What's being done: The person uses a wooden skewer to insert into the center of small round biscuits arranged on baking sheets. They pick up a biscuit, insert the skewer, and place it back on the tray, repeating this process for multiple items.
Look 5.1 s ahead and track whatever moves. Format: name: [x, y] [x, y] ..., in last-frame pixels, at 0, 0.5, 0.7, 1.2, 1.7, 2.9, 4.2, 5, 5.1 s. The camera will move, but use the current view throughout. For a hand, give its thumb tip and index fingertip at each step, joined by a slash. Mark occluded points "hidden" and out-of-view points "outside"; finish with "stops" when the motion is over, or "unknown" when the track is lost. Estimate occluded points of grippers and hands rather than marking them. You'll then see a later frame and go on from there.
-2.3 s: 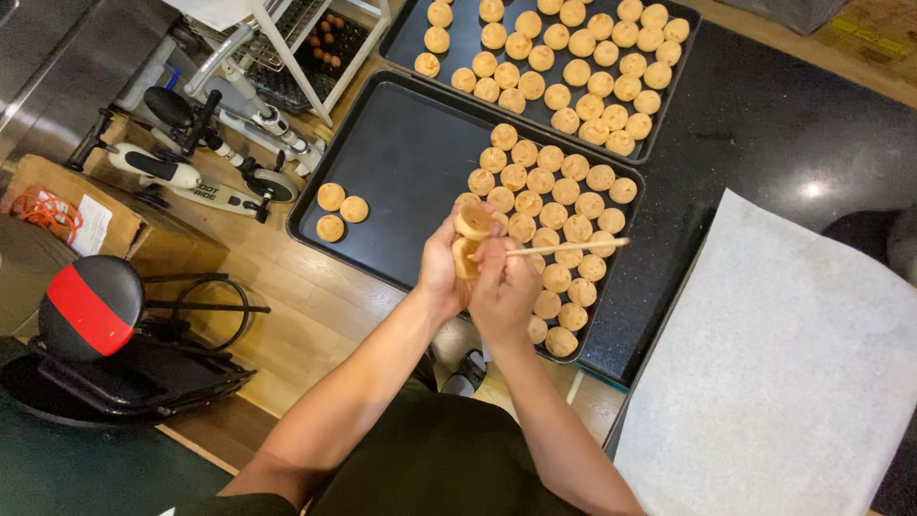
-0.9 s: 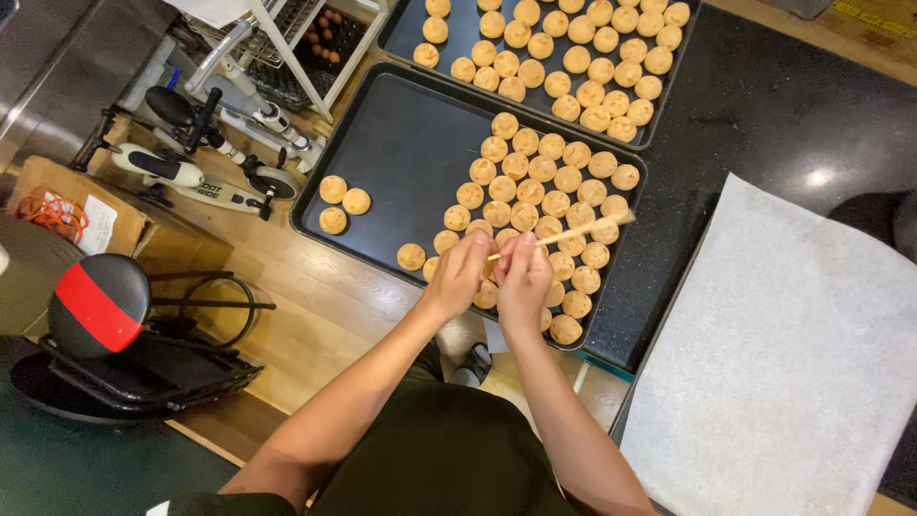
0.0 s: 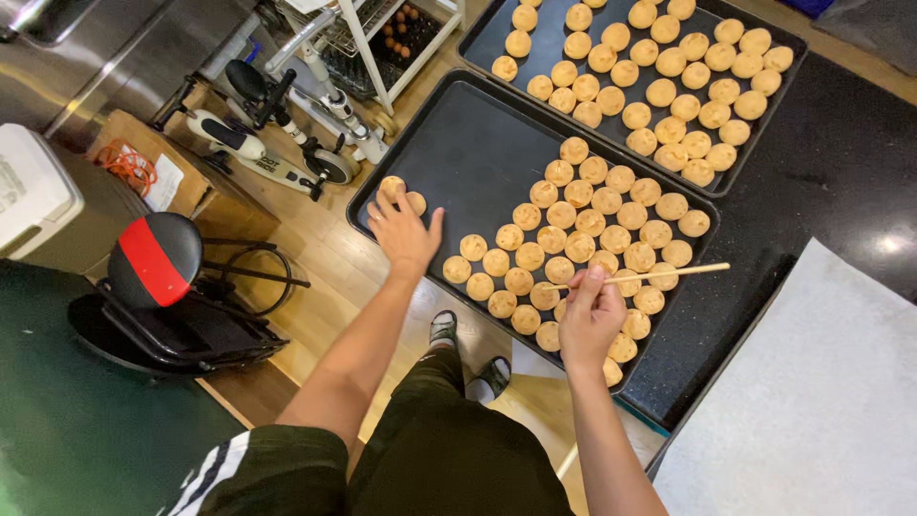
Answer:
wooden skewer: [638, 275] [613, 238] [681, 232] [671, 237] [680, 251] [639, 304] [602, 244] [589, 204] [604, 192]
small round biscuit: [413, 204] [447, 200] [501, 212] [569, 238] [572, 242] [560, 238] [493, 190] [500, 198] [500, 198]
small round biscuit: hidden hidden [495, 254] [558, 280] [558, 282] [547, 276] [487, 220] [482, 211] [482, 211]
small round biscuit: [391, 188] [391, 188] [391, 188] [391, 188] [391, 188] [391, 188] [391, 188] [421, 198] [457, 197]
left hand: [440, 210]/[401, 186] [454, 191]/[450, 183] [473, 197]/[505, 195] [548, 220]/[575, 220] [553, 222]/[580, 228] [529, 216]/[561, 224] [504, 203]/[488, 191] [431, 195]/[425, 189] [446, 183]/[460, 190]
right hand: [595, 270]/[571, 288] [572, 234]/[552, 258] [607, 217]/[579, 234] [602, 226]/[581, 240] [620, 231]/[591, 246] [573, 267]/[560, 280] [565, 234]/[544, 247] [550, 194]/[530, 210] [556, 184]/[536, 201]

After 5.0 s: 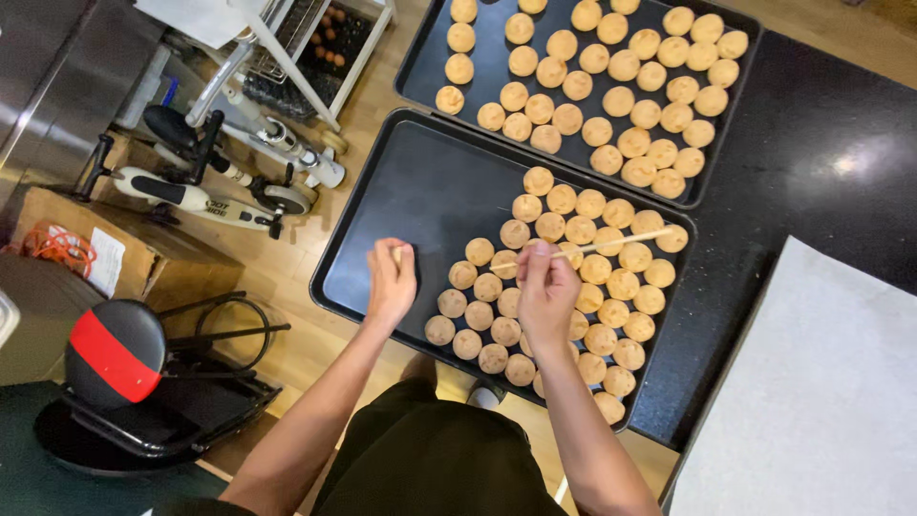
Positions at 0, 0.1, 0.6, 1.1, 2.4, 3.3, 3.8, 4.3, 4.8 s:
wooden skewer: [585, 248] [602, 245] [595, 281] [596, 251] [659, 299] [627, 251] [658, 240] [706, 213] [734, 265]
small round biscuit: [397, 255] [437, 253] [518, 266] hidden [493, 221] stops
small round biscuit: [513, 96] [513, 96] [513, 96] [513, 96] [523, 86] hidden hidden [609, 174] [666, 224]
small round biscuit: [491, 116] [491, 116] [491, 116] [491, 116] hidden hidden hidden [573, 224] [626, 262]
left hand: [407, 244]/[400, 236] [421, 233]/[438, 235] [501, 237]/[524, 260] [511, 261]/[510, 277] [529, 126]/[531, 93] [528, 105]/[534, 89] [538, 74]/[539, 78] [590, 142]/[626, 156] [643, 203]/[659, 213]
right hand: [540, 243]/[521, 261] [546, 243]/[526, 260] [536, 259]/[529, 277] [545, 259]/[528, 281] [620, 278]/[593, 289] [588, 236]/[563, 247] [621, 218]/[592, 229] [635, 161]/[620, 174] [692, 221]/[668, 228]

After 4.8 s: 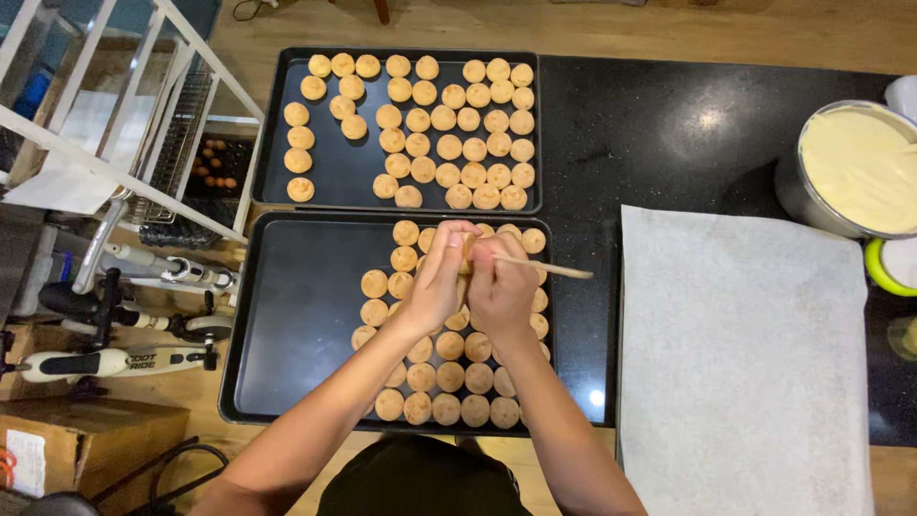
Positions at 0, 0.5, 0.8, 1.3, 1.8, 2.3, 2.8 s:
wooden skewer: [533, 265] [538, 271] [505, 245] [472, 266] [485, 275] [505, 270] [500, 261]
small round biscuit: [467, 249] [449, 238] [425, 248] [395, 247] [382, 243] [372, 239] [372, 239]
small round biscuit: [461, 288] [446, 281] [422, 288] [394, 283] [371, 268] [349, 254] [349, 254]
small round biscuit: [384, 185] [384, 185] [384, 185] [384, 185] [384, 185] [376, 189] [344, 182]
left hand: [452, 236]/[477, 238] [423, 222]/[459, 220] [402, 230]/[433, 224] [378, 240]/[400, 234] [396, 219]/[372, 221] [379, 189]/[377, 164] [366, 193]/[317, 166]
right hand: [483, 242]/[476, 251] [469, 266]/[462, 284] [448, 262]/[440, 284] [433, 263]/[413, 282] [449, 268]/[436, 284] [470, 261]/[455, 278] [466, 256]/[453, 274]

